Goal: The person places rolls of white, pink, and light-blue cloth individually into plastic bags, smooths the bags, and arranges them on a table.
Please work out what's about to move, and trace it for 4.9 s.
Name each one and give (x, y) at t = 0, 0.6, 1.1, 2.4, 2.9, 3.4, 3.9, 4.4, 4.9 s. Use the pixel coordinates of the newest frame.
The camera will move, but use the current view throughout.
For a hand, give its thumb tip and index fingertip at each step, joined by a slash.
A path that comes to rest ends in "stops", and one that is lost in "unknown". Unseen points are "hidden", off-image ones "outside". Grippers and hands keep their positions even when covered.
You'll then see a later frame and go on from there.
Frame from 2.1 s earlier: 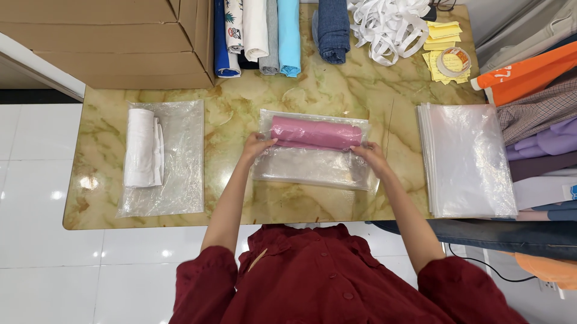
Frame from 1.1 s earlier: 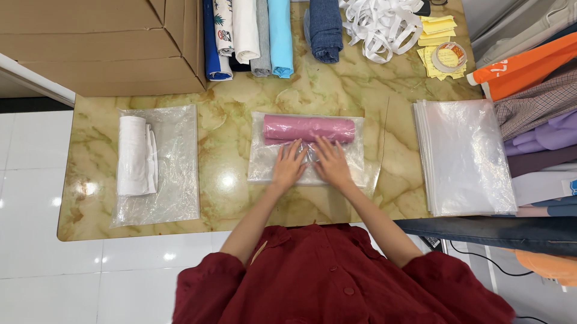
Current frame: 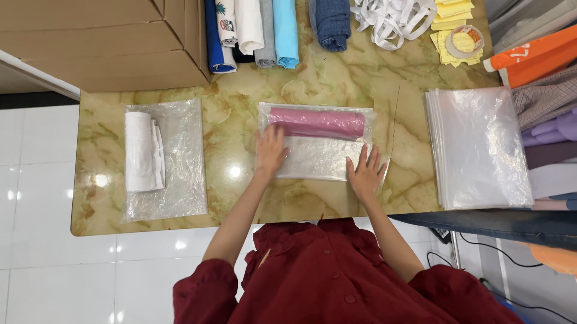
pink cloth roll in clear plastic bag: (316, 131) (316, 134) (245, 148) (169, 161) stops
clear plastic bag: hidden hidden hidden hidden (473, 158) (471, 158) (386, 135) (285, 141) (272, 142)
left hand: (287, 150)/(281, 127) (318, 144)/(315, 112) (244, 148)/(226, 139) (313, 144)/(303, 132) (310, 139)/(304, 132) (367, 137)/(364, 136) (393, 133)/(368, 120) (211, 151)/(211, 150) (240, 129)/(230, 119)
right hand: (347, 158)/(365, 145) (372, 161)/(383, 150) (328, 136)/(339, 127) (376, 159)/(378, 154) (430, 158)/(439, 158) (449, 152)/(448, 154) (380, 129)/(377, 132) (354, 123)/(356, 124) (315, 129)/(324, 111)

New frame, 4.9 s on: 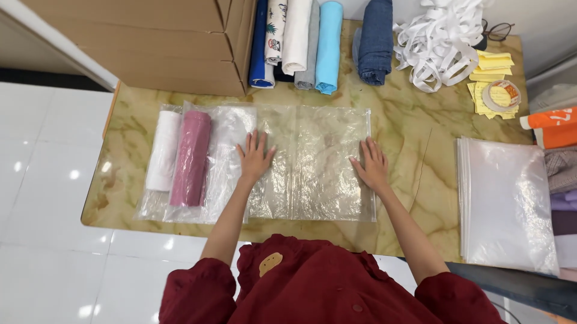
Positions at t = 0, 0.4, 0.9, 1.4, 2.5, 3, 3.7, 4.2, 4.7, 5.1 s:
clear plastic bag: (302, 163) (302, 166) (302, 166) (302, 166) (294, 174) (294, 170) (300, 172) (300, 179) (298, 177) (286, 176)
light-blue cloth roll: (329, 48) (329, 48) (338, 43) (350, 59) (420, 186) (424, 183) stops
left hand: (275, 146)/(266, 134) (327, 98)/(313, 93) (343, 62)/(332, 86) (359, 70)/(349, 84) (377, 177)/(360, 169) (371, 175)/(358, 168) (360, 136)/(352, 116) (354, 134)/(354, 137) (319, 119)/(321, 123) (272, 111)/(275, 116)
right hand: (350, 158)/(361, 142) (396, 136)/(392, 132) (397, 136)/(394, 130) (392, 131)/(390, 130) (405, 182)/(425, 175) (429, 177)/(443, 178) (356, 151)/(354, 143) (357, 133)/(349, 134) (346, 155)/(350, 159) (362, 221)/(367, 226)

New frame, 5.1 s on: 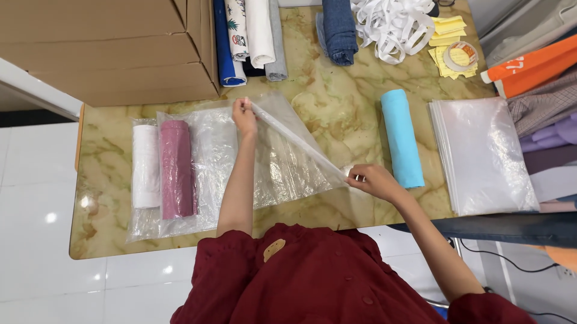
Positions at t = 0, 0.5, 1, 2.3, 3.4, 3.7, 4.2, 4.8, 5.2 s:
clear plastic bag: (270, 157) (269, 152) (270, 147) (276, 152) (278, 157) (279, 157) (281, 157) (293, 157) (288, 153)
light-blue cloth roll: (402, 139) (402, 139) (402, 139) (394, 138) (389, 145) (393, 149) (387, 160) (364, 144) (355, 138)
left hand: (245, 98)/(249, 101) (298, 130)/(296, 130) (319, 133)/(320, 136) (347, 135)/(345, 132) (353, 154)/(351, 154) (352, 152)/(351, 153) (344, 143)/(346, 145) (365, 142)/(363, 144) (351, 135)/(351, 129)
right hand: (350, 181)/(355, 185) (322, 181)/(328, 185) (317, 146)/(317, 138) (394, 127)/(407, 136) (377, 147)/(402, 144) (388, 146)/(394, 143) (387, 163)/(386, 152) (362, 146)/(360, 132) (355, 145)/(351, 126)

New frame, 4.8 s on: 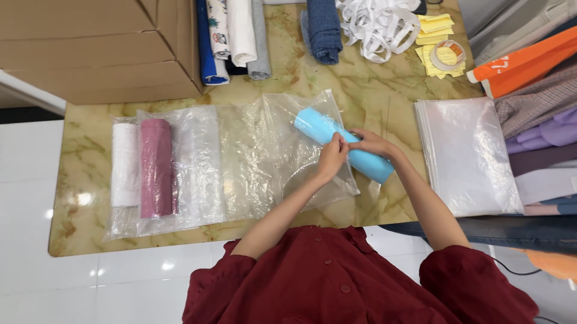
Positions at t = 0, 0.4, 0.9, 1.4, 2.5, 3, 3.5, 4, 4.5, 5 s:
clear plastic bag: (275, 157) (268, 152) (269, 151) (270, 148) (274, 146) (281, 152) (280, 150) (285, 149) (290, 154) (288, 155)
light-blue cloth roll: (343, 144) (331, 138) (322, 139) (324, 134) (286, 141) (287, 149) (283, 146) (277, 145) (280, 145) (270, 143)
left hand: (344, 143)/(343, 144) (328, 135)/(328, 130) (334, 158)/(335, 154) (341, 186)/(344, 180) (315, 137)/(301, 121) (333, 158)/(312, 141) (317, 133)/(304, 117) (323, 137)/(313, 122) (321, 137)/(306, 118) (310, 129)/(304, 120)
right hand: (340, 147)/(340, 132) (332, 146)/(330, 126) (325, 139)/(331, 133) (316, 129)/(323, 135) (306, 139)/(311, 133) (333, 144)/(340, 152) (345, 154)/(347, 159) (339, 145)/(352, 139) (356, 152)/(360, 153) (348, 149)/(351, 156)

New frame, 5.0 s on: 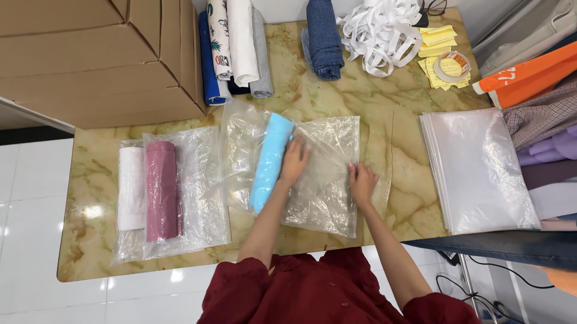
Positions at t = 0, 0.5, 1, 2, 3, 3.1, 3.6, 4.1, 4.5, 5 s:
light-blue cloth roll: (270, 162) (264, 163) (255, 164) (253, 165) (251, 166) (250, 166) (248, 165) stops
left hand: (311, 145)/(304, 136) (306, 139)/(294, 123) (290, 140)/(288, 129) (279, 155)/(267, 140) (260, 159)/(256, 144) (259, 156)/(257, 146) (250, 161)/(240, 144) (220, 162)/(222, 155) (221, 172)/(217, 162) (221, 171)/(216, 161)
right hand: (349, 164)/(354, 171) (348, 152)/(352, 158) (350, 160)/(354, 163) (360, 168)/(365, 174) (359, 166)/(348, 167) (358, 162)/(346, 163) (287, 169)/(283, 160) (248, 167)/(251, 158) (226, 173)/(251, 149) (233, 166)/(256, 154)

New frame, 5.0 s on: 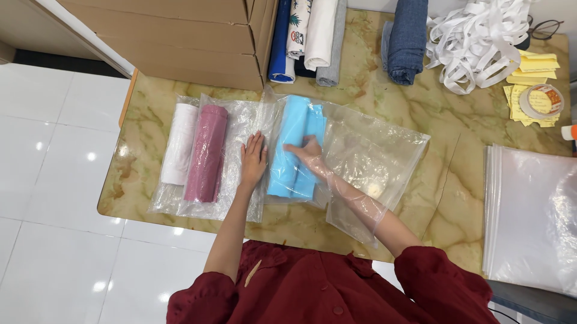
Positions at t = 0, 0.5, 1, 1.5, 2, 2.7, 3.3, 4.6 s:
light-blue cloth roll: (291, 147) (285, 145) (289, 145) (289, 145) (291, 141) (293, 142) (278, 140) (272, 136)
left hand: (267, 147)/(264, 135) (272, 136)/(269, 130) (271, 136)/(267, 125) (263, 134)/(275, 127) (276, 139)/(268, 126) (260, 143)/(254, 146) (265, 143)/(258, 136) (318, 134)/(312, 122)
right hand: (283, 145)/(304, 139) (281, 143)/(297, 137) (272, 143)/(297, 135) (286, 133)/(302, 136) (292, 133)/(304, 135) (290, 143)/(307, 138) (276, 142)/(286, 143) (414, 162)/(387, 160)

